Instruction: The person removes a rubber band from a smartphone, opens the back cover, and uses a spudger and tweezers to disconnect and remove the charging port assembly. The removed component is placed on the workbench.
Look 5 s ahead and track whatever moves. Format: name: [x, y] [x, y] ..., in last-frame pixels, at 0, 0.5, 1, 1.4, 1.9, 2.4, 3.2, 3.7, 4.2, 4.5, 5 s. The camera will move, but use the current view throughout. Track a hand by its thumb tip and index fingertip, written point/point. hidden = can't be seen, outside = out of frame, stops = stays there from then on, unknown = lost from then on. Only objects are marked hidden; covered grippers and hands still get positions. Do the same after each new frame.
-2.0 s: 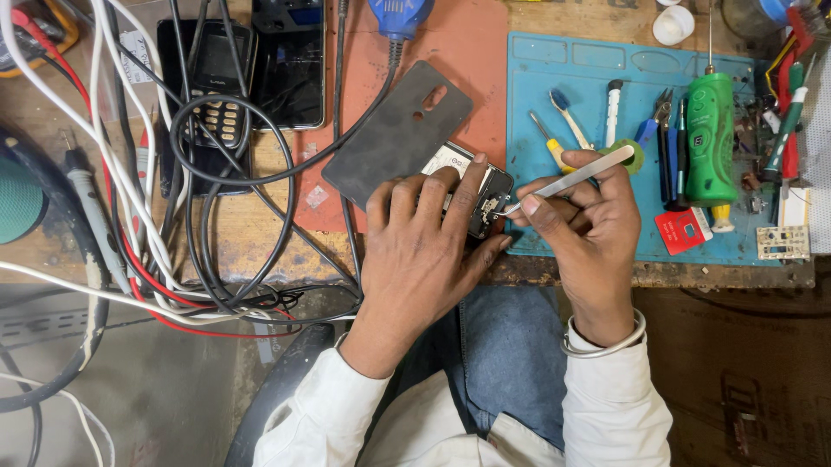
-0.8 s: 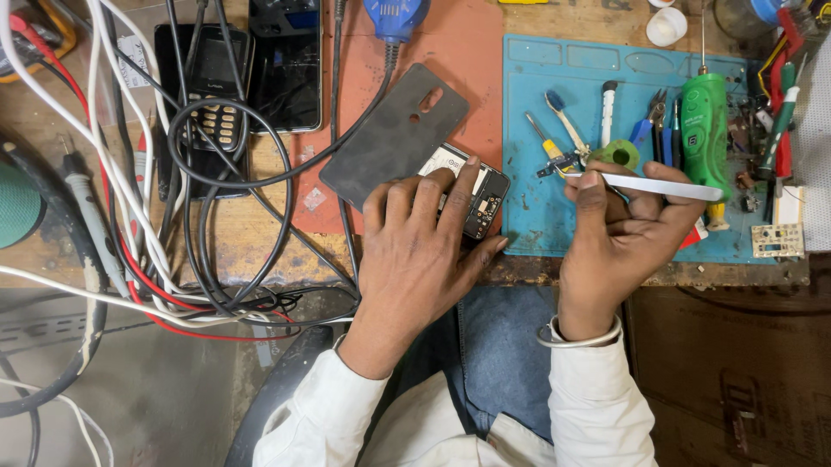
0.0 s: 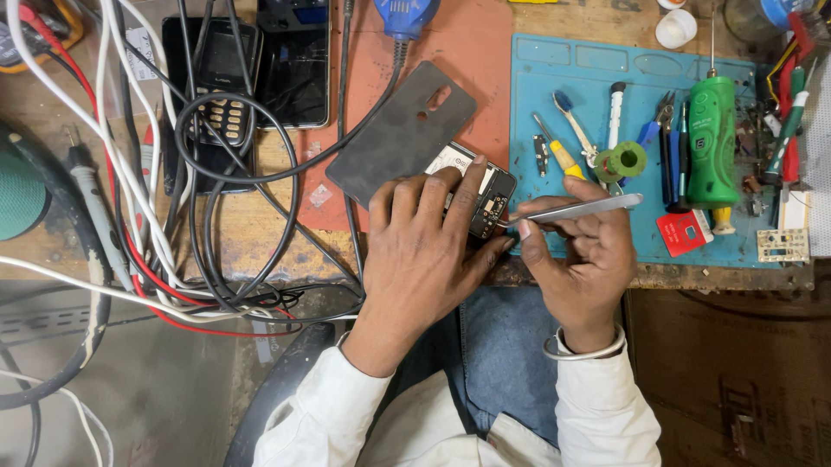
curved metal tweezers: [575, 210] [573, 212] [570, 212] [573, 212] [618, 189] [566, 220] [604, 206] [625, 189] [612, 194] [593, 208] [552, 244]
right hand: [525, 226]/[570, 180] [524, 225]/[563, 183] [522, 225]/[561, 184] [525, 224]/[565, 186] [567, 192]/[614, 174] [521, 237]/[555, 194] [550, 213]/[596, 185] [573, 189]/[617, 176] [571, 192]/[611, 180] [550, 209]/[591, 190] [517, 236]/[551, 224]

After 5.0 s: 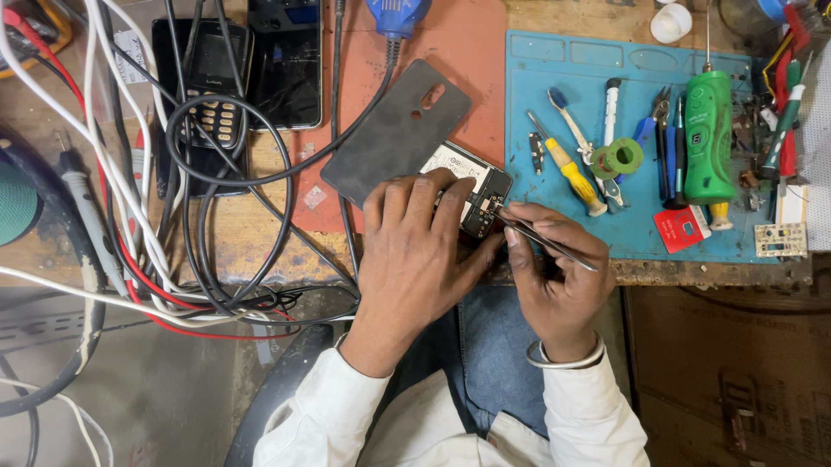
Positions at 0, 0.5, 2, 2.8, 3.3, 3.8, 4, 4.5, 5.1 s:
curved metal tweezers: [548, 243] [537, 259] [541, 242] [559, 243] [566, 232] [560, 236] [563, 245] [583, 229] [575, 198]
left hand: [495, 237]/[466, 177] [493, 237]/[465, 178] [490, 232]/[467, 165] stops
right hand: [513, 235]/[547, 223] [506, 244]/[539, 238] [507, 225]/[533, 216] [520, 242]/[571, 225] [529, 236]/[565, 220] [519, 237]/[560, 223] [524, 237]/[568, 227] [544, 220]/[587, 210] [552, 209]/[590, 178]

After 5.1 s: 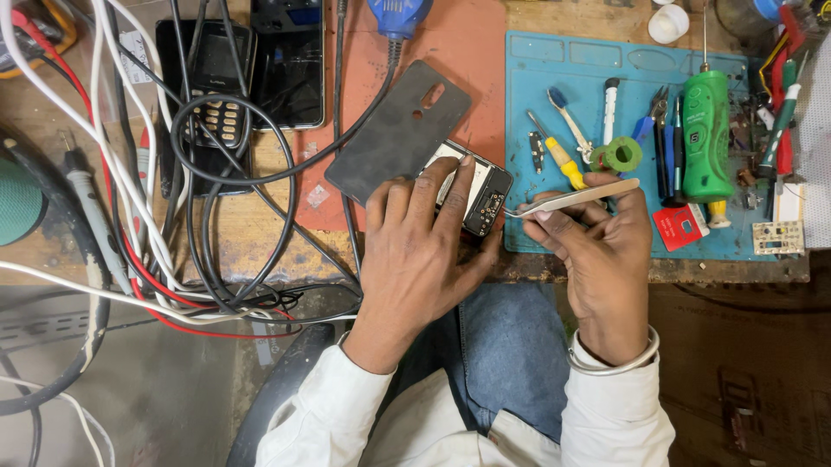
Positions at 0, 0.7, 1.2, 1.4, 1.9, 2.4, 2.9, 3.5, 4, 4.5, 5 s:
curved metal tweezers: [574, 198] [573, 207] [568, 224] [563, 239] [559, 225] [573, 224] [569, 222] [552, 241] [553, 239] [582, 228] [577, 257]
right hand: [551, 209]/[588, 178] [562, 218]/[572, 187] [578, 213]/[574, 204] [557, 238]/[563, 216] [544, 227]/[548, 206] [559, 232]/[569, 193] [560, 222]/[564, 201] [536, 247]/[543, 209] [537, 241]/[544, 212] [565, 236]/[583, 206] [550, 251]/[563, 243]

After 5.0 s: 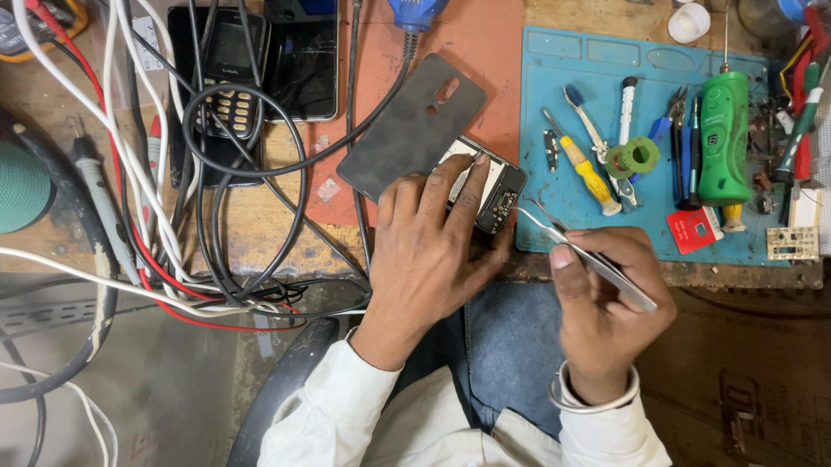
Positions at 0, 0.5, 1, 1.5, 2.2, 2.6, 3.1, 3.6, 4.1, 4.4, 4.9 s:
curved metal tweezers: [588, 258] [538, 269] [525, 272] [511, 276] [573, 262] [564, 265] [541, 279] [560, 270] [558, 271] [543, 279] [564, 242]
left hand: [504, 228]/[482, 158] [499, 238]/[480, 160] [501, 239]/[481, 160] [492, 247]/[479, 156] [504, 241]/[482, 156] [506, 246]/[484, 156] [503, 246]/[479, 158] [501, 247]/[480, 157] [503, 246]/[479, 158] [505, 243]/[480, 159] [505, 228]/[480, 157]
right hand: [561, 251]/[574, 243] [530, 262]/[530, 249] [516, 264]/[521, 250] [492, 271]/[498, 251] [554, 256]/[566, 242] [545, 253]/[561, 244] [524, 271]/[538, 265] [539, 260]/[560, 248] [538, 258]/[558, 245] [526, 264]/[539, 249] [550, 237]/[566, 219]

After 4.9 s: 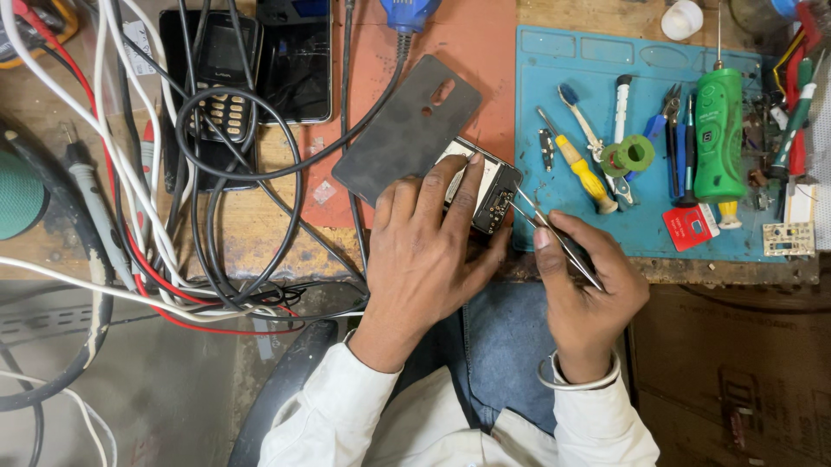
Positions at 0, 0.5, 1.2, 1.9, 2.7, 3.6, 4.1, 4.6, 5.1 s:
curved metal tweezers: [560, 241] [542, 242] [546, 252] [562, 256] [556, 257] [577, 246] [592, 238] [562, 254] [596, 219]
left hand: [501, 228]/[475, 157] [500, 226]/[477, 159] [500, 231]/[474, 158] [504, 246]/[473, 157] [502, 252]/[477, 158] [489, 240]/[475, 159] [496, 228]/[472, 162] [496, 229]/[471, 161] [477, 245]/[471, 170]
right hand: [546, 236]/[562, 218] [526, 239]/[541, 227] [527, 250]/[552, 231] [551, 256]/[563, 238] [535, 262]/[555, 241] [566, 246]/[580, 229] [577, 247]/[593, 215] [548, 257]/[566, 237] [577, 232]/[595, 212]

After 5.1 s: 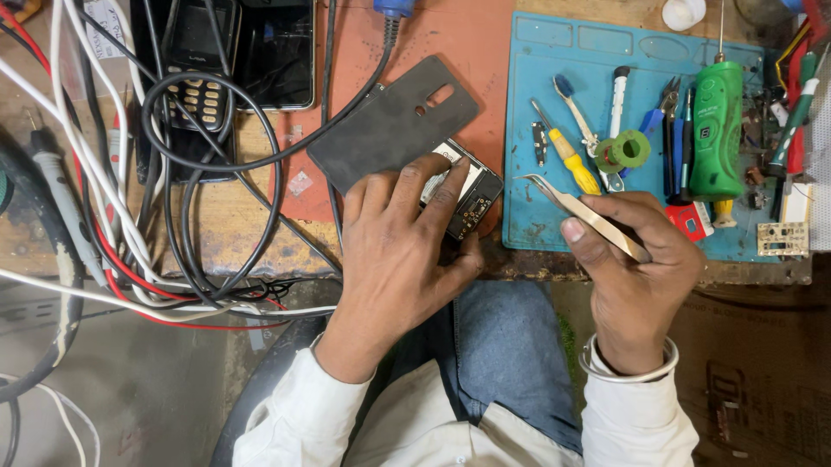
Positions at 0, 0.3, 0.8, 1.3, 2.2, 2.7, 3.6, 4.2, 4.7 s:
curved metal tweezers: [588, 217] [557, 222] [537, 195] [540, 181] [554, 172] [561, 168] [510, 207] [547, 223] [541, 226]
left hand: [466, 241]/[461, 163] [451, 248]/[452, 165] [458, 250]/[442, 141] [456, 250]/[446, 143] [457, 248]/[448, 145] [458, 245]/[453, 149] [466, 245]/[465, 160] [465, 247]/[462, 207] [455, 243]/[448, 201]
right hand: [569, 229]/[588, 209] [546, 231]/[557, 204] [552, 199]/[548, 191] [559, 183]/[553, 176] [560, 178]/[555, 164] [571, 178]/[565, 163] [514, 213]/[490, 191] [516, 237]/[519, 198] [479, 232]/[531, 223]

